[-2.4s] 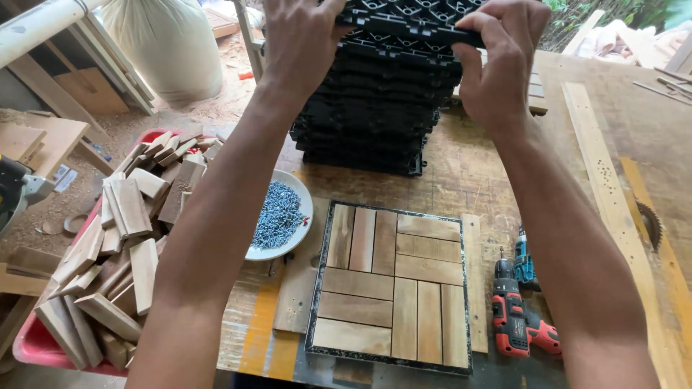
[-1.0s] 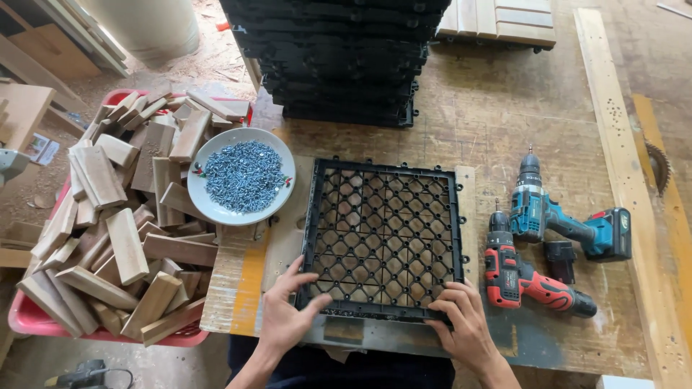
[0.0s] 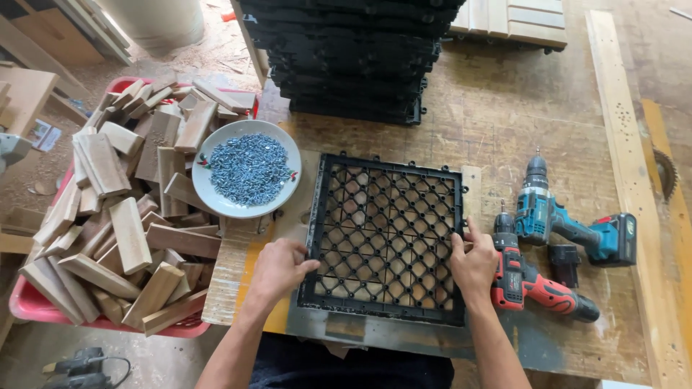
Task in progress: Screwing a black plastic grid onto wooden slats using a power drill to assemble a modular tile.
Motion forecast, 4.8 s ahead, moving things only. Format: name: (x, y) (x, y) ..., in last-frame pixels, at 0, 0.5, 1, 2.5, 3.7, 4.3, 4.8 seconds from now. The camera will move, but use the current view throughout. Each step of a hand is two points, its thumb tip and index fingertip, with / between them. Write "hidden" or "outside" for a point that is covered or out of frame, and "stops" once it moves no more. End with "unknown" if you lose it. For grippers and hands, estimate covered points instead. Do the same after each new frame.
left hand: (315, 258)/(307, 253) (332, 160)/(323, 168) (326, 158)/(324, 164) (327, 155)/(326, 164) (324, 156)/(323, 163) (353, 192)/(329, 164) (340, 310)/(351, 294)
right hand: (454, 236)/(466, 218) (452, 237)/(461, 212) (452, 234)/(459, 213) (406, 165)/(413, 162) (346, 157)/(351, 156) (381, 206)/(383, 184) (451, 318)/(452, 312)

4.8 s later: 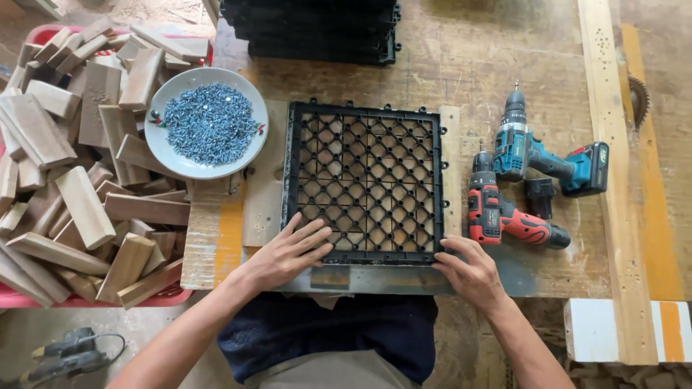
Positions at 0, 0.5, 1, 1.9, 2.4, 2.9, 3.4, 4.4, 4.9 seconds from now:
left hand: (324, 262)/(333, 246) (299, 261)/(311, 254) (347, 244)/(329, 183) (307, 212)/(286, 184) (290, 245)/(288, 245) (290, 250)/(286, 255) (285, 249)/(278, 259) (271, 241)/(290, 200) (286, 250)/(289, 241)
right hand: (434, 262)/(435, 255) (433, 258)/(435, 258) (371, 232)/(383, 187) (282, 142)/(289, 117) (277, 149)/(287, 114) (276, 146)/(285, 114) (276, 145)/(285, 114) (292, 262)/(291, 226) (290, 255)/(291, 244)

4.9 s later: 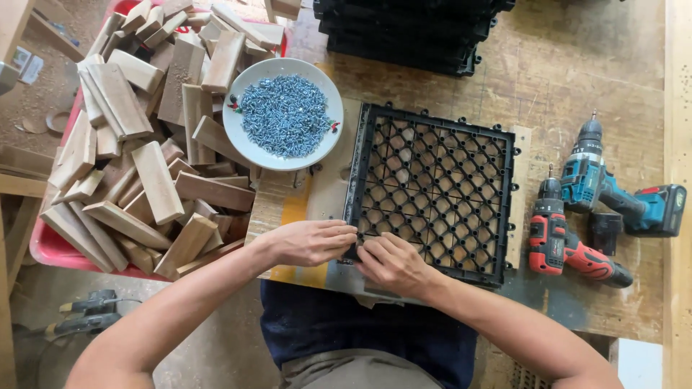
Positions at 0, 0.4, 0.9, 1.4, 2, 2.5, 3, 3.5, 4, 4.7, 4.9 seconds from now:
left hand: (349, 256)/(352, 247) (346, 256)/(349, 246) (346, 266)/(351, 244) (383, 254)/(359, 198) (407, 250)/(367, 172) (420, 246)/(400, 160) (422, 250)/(411, 155) (424, 244)/(420, 159) (454, 250)/(455, 170) (461, 249)/(455, 169) (407, 164)/(395, 111)
right hand: (355, 262)/(357, 251) (352, 262)/(356, 252) (358, 208)/(368, 161) (349, 154)/(368, 107) (369, 148)/(379, 104) (461, 170)/(486, 139) (453, 180)/(488, 141) (434, 270)/(454, 190) (432, 271)/(455, 191) (476, 206)/(497, 168) (559, 258)/(567, 209)

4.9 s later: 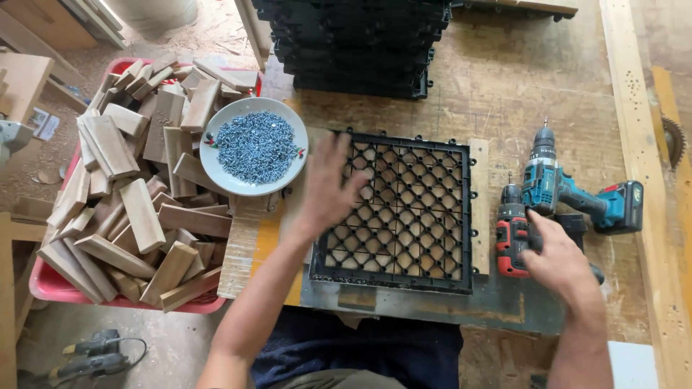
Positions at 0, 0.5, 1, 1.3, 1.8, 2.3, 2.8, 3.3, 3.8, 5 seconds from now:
red and black cordless drill: (519, 244) (524, 233) (534, 226) (480, 240) (477, 251) (473, 250) (467, 244) (481, 255) (459, 256) (423, 251)
small metal screw: hidden hidden hidden (363, 205) (362, 225) (365, 221) (364, 216) (376, 234) (384, 263) hidden
left hand: (363, 176)/(347, 129) (268, 137)/(268, 140) (303, 142)/(302, 139) (357, 209)/(353, 205) (355, 221)/(359, 212) (355, 210)/(354, 213) (356, 206)/(364, 213) (364, 217)/(376, 233) (414, 242)/(416, 191) (413, 240)/(416, 190)
right hand: (525, 258)/(528, 209) (531, 256)/(533, 210) (510, 245)/(512, 227) (468, 267)/(470, 253) (464, 280)/(469, 273) (459, 278)/(462, 266) (455, 269)/(449, 251) (475, 282)/(483, 278) (471, 283)/(482, 273) (452, 268)/(435, 240)

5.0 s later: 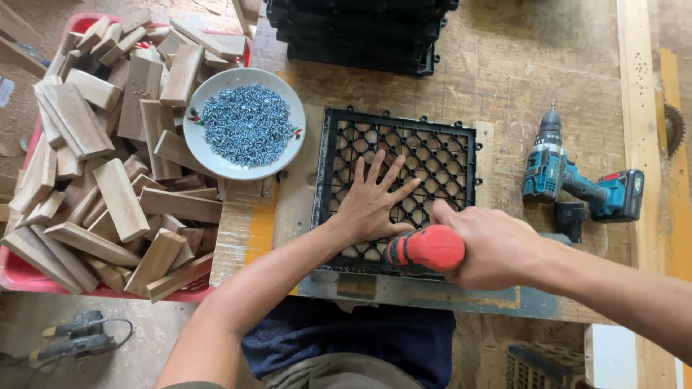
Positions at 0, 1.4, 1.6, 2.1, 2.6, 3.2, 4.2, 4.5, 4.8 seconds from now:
red and black cordless drill: (430, 249) (505, 232) (474, 190) (434, 195) (503, 210) (586, 276) (597, 274) (588, 262) (571, 256)
left hand: (415, 233)/(419, 180) (417, 234)/(420, 176) (403, 191)/(390, 152) (264, 132)/(260, 127) (259, 120)/(256, 115) (450, 213)/(448, 208) (485, 239)/(500, 213) stops
right hand: (462, 269)/(444, 239) (510, 246)/(458, 211) (475, 212)/(481, 159) (443, 208)/(446, 167) (488, 222)/(500, 219) (556, 298)/(563, 290) (603, 303)/(604, 292) (591, 292)/(593, 281) (572, 289)/(575, 276)

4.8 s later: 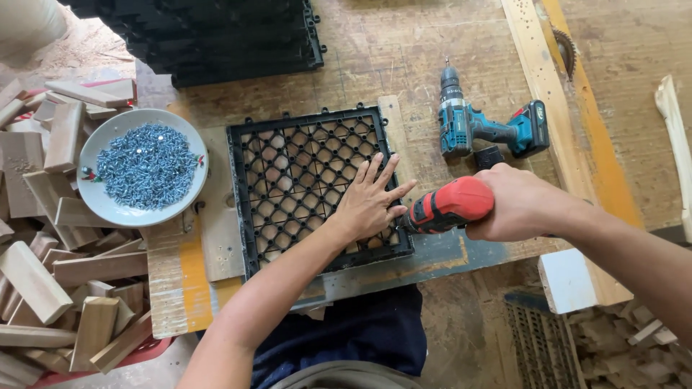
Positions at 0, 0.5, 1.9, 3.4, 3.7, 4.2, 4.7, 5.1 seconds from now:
red and black cordless drill: (453, 206) (440, 214) (446, 190) (458, 190) stops
left hand: (407, 212)/(415, 182) (409, 213)/(415, 182) (407, 261)/(410, 225) (414, 231)/(417, 210) (373, 129)/(360, 106) (371, 121)/(351, 114) (393, 147)/(368, 110) (392, 269)/(388, 218)
right hand: (475, 235)/(477, 222) (462, 241)/(468, 225) (454, 205)/(454, 161) (403, 244)/(406, 246) (400, 167)/(404, 162) (376, 130)/(382, 134) (409, 239)/(414, 229) (410, 243)/(410, 236)

